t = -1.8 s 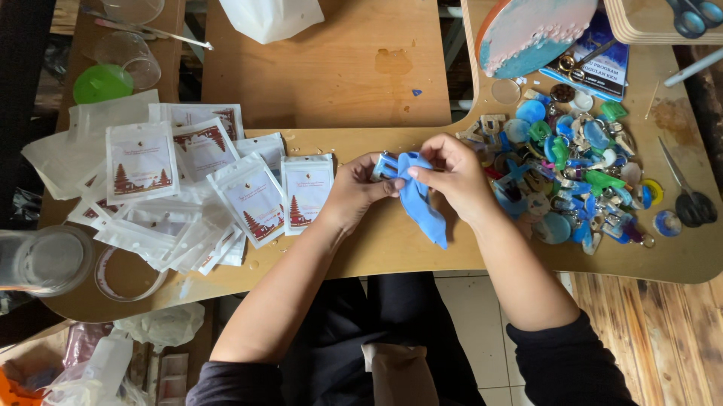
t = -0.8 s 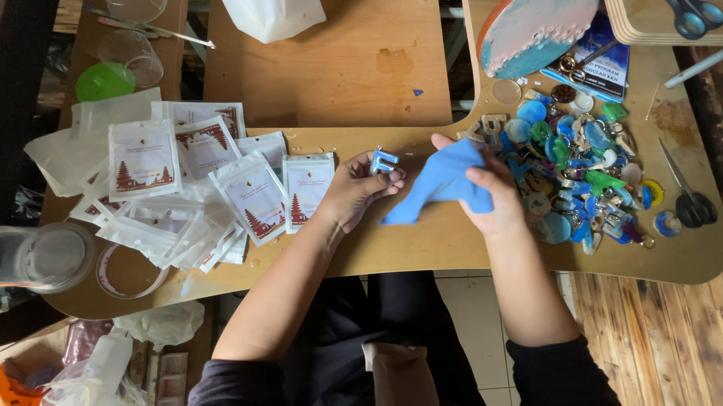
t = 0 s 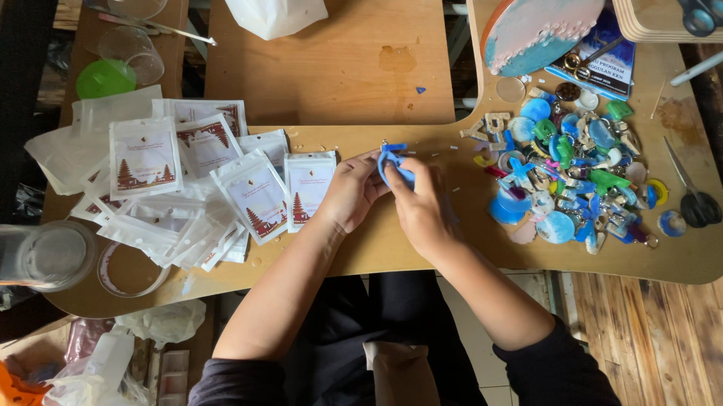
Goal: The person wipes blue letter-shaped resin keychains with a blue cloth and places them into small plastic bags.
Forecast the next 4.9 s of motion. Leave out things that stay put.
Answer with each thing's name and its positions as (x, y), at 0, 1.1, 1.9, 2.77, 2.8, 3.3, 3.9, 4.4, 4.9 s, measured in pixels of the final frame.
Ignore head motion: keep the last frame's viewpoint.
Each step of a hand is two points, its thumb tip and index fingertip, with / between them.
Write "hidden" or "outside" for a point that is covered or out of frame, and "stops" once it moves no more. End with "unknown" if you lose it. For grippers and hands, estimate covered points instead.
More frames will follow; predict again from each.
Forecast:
blue cloth: (394, 171) (400, 160) (403, 152) (411, 152) (410, 151) (409, 153) (414, 193) (417, 196) (421, 194)
blue letter E resin keychain: (392, 156) (388, 157) (384, 154) (380, 147) (381, 147) (381, 147) (395, 158) stops
left hand: (379, 154)/(397, 150) (384, 158)/(397, 149) (380, 152)/(394, 143) (368, 145)/(382, 134) (368, 145)/(382, 134) (368, 142)/(384, 136) (389, 154)/(391, 147) stops
right hand: (399, 186)/(390, 163) (400, 177)/(389, 155) (406, 163)/(395, 147) (407, 167)/(393, 154) (411, 165)/(398, 150) (418, 167)/(400, 149) (407, 169)/(398, 162) (401, 172)/(401, 166) (412, 163)/(413, 163)

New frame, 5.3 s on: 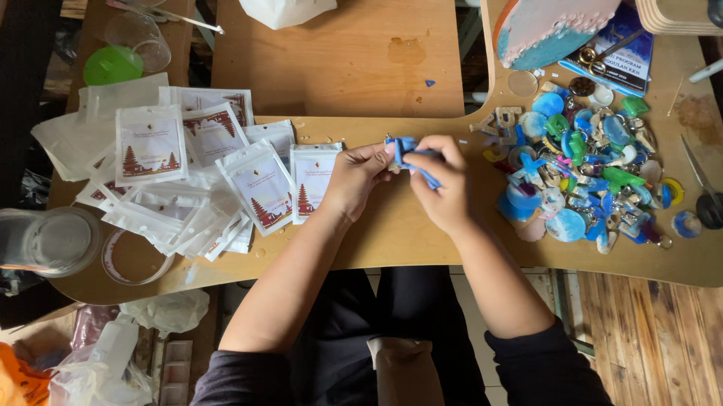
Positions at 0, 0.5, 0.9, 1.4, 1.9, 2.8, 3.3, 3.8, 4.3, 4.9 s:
blue cloth: (417, 161) (420, 153) (426, 155) (413, 148) (432, 159) (438, 157) (424, 177) (434, 167) (425, 176) (419, 175)
blue letter E resin keychain: (395, 152) (395, 154) (401, 155) (401, 158) (407, 159) (405, 154) (412, 156) (411, 157) (406, 156) (402, 152)
left hand: (396, 146)/(398, 146) (393, 147)/(396, 147) (397, 146)/(400, 147) (395, 148)/(399, 149) (397, 149)/(404, 145) (397, 146)/(406, 143) (400, 151)/(400, 134) (405, 155)/(405, 146) (400, 149)/(398, 140) (392, 142)/(393, 132)
right hand: (416, 164)/(410, 155) (426, 161)/(412, 159) (432, 154)/(423, 143) (424, 157)/(408, 151) (440, 146)/(435, 131) (426, 145)/(432, 133) (417, 142)/(419, 149) (412, 157)/(422, 151) (403, 156)/(408, 159) (403, 160)/(407, 161)

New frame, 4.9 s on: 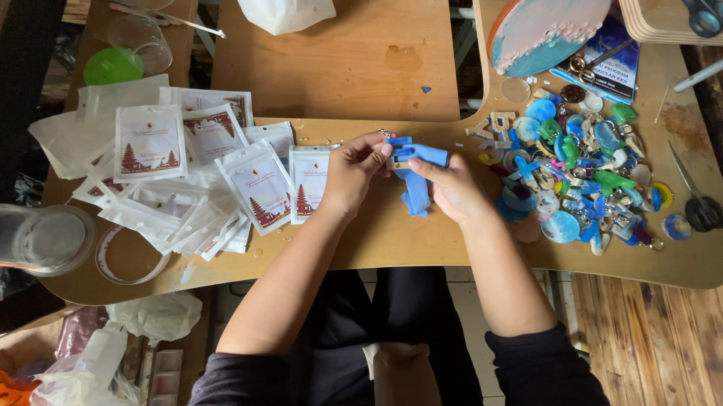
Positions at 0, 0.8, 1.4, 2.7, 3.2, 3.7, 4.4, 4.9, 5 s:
blue cloth: (417, 176) (425, 178) (424, 167) (409, 160) (412, 156) (401, 163) (445, 156) (443, 162) (449, 176)
left hand: (390, 145)/(390, 135) (395, 144)/(392, 136) (394, 144)/(394, 144) (397, 152)/(396, 148) (388, 144)/(391, 146) (380, 137)/(385, 142) (379, 137)/(382, 142) (386, 143)/(387, 147) (390, 147)/(391, 148)
right hand: (401, 161)/(405, 162) (402, 165)/(409, 165) (406, 159)/(417, 147) (417, 148)/(412, 141) (409, 159)/(401, 146) (410, 159)/(397, 151) (439, 140)/(452, 129) (433, 149)/(469, 111) (432, 143)/(449, 115)

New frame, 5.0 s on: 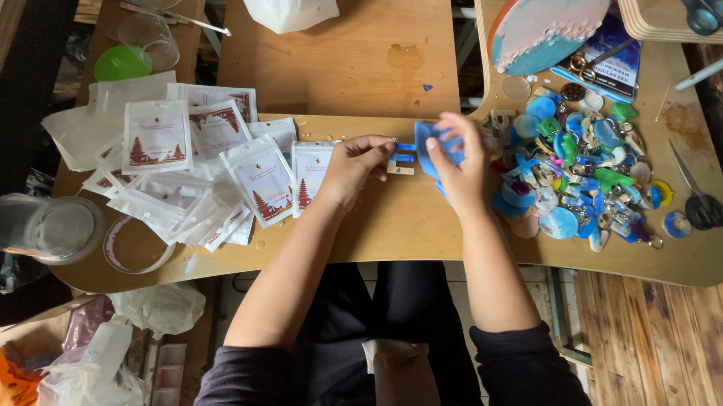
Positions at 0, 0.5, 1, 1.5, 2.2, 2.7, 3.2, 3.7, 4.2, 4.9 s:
blue letter E resin keychain: (401, 159) (405, 156) (408, 152) (411, 149) hidden hidden (432, 135) (428, 135) (416, 145) (433, 109)
small plastic bag with red temple print: (314, 179) (314, 179) (321, 179) (344, 177) (395, 169) (399, 168) (393, 173) (399, 189) (397, 193) (393, 174)
left hand: (393, 143)/(394, 144) (378, 149)/(370, 132) (306, 167)/(292, 148) (331, 163)/(326, 137) (390, 156)/(378, 128) (385, 145)/(384, 134) (380, 143)/(375, 142) (395, 163)/(391, 157) (397, 168)/(395, 162) (384, 149)/(380, 149)
right hand: (434, 139)/(451, 111) (408, 151)/(408, 138) (412, 147)/(411, 137) (418, 143)/(418, 132) (418, 142)/(421, 133) (424, 140)/(426, 134) (436, 133)/(439, 111) (434, 140)/(433, 119) (415, 149)/(417, 132) (437, 111)/(446, 71)

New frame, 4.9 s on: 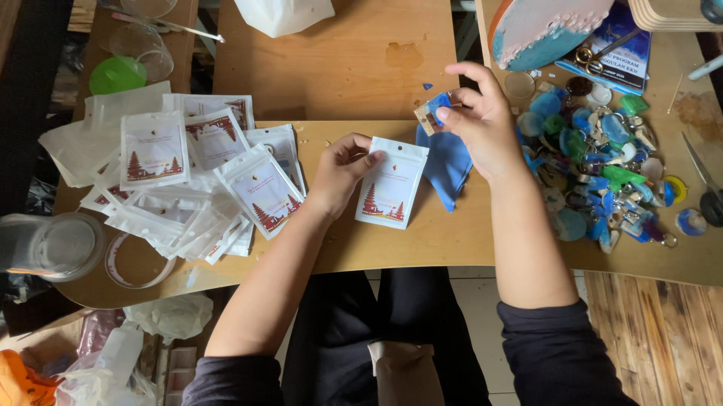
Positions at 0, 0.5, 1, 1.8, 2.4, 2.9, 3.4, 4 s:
blue letter E resin keychain: (433, 113) (416, 138) (412, 143) (407, 148) (405, 156) (404, 147) (405, 142) (406, 135)
small plastic bag with red temple print: (392, 183) (391, 188) (390, 194) (395, 196) (390, 209) (397, 199) (389, 207) (377, 198)
left hand: (384, 154)/(379, 155) (391, 158)/(389, 152) (389, 160)/(393, 137) (399, 167)/(393, 175) (406, 172)/(399, 174) (397, 170)/(400, 168) (394, 187)/(395, 172) (391, 172)/(384, 137)
right hand: (437, 115)/(445, 73) (416, 148)/(412, 149) (414, 165)/(412, 158) (404, 163)/(406, 160) (403, 180)/(402, 173) (398, 167)/(402, 160) (398, 173)/(395, 169) (407, 148)/(408, 147)

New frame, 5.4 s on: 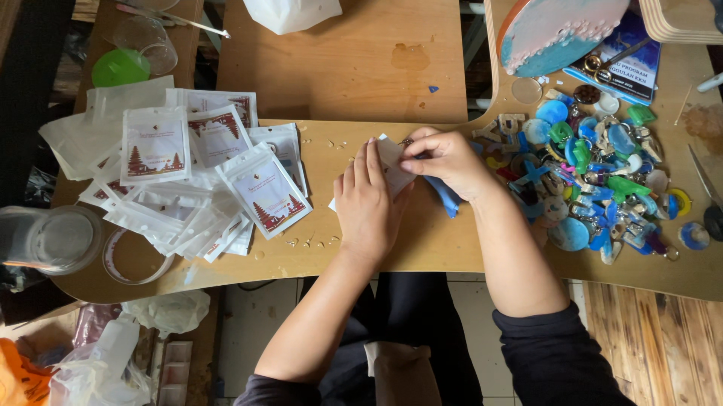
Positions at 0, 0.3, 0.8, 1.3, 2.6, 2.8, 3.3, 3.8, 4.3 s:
blue letter E resin keychain: (408, 143) (409, 144) (410, 146) (413, 143) (418, 136) (414, 137) (415, 137) (414, 153) (407, 158)
small plastic bag with red temple print: (378, 180) (378, 182) (383, 196) (388, 194) (391, 197) stops
left hand: (410, 187)/(371, 140) (405, 189)/(374, 142) (371, 141)/(386, 171) (378, 145)/(424, 175) (372, 148)/(422, 181) (374, 149)/(424, 181) (376, 150)/(426, 184) stops
right hand: (401, 169)/(400, 160) (401, 175)/(402, 166) (404, 176)/(404, 170) (408, 175)/(411, 169) (420, 134)/(422, 114) (415, 136)/(419, 117) (418, 134)/(423, 117) (413, 153)/(412, 132) (402, 161)/(397, 141)

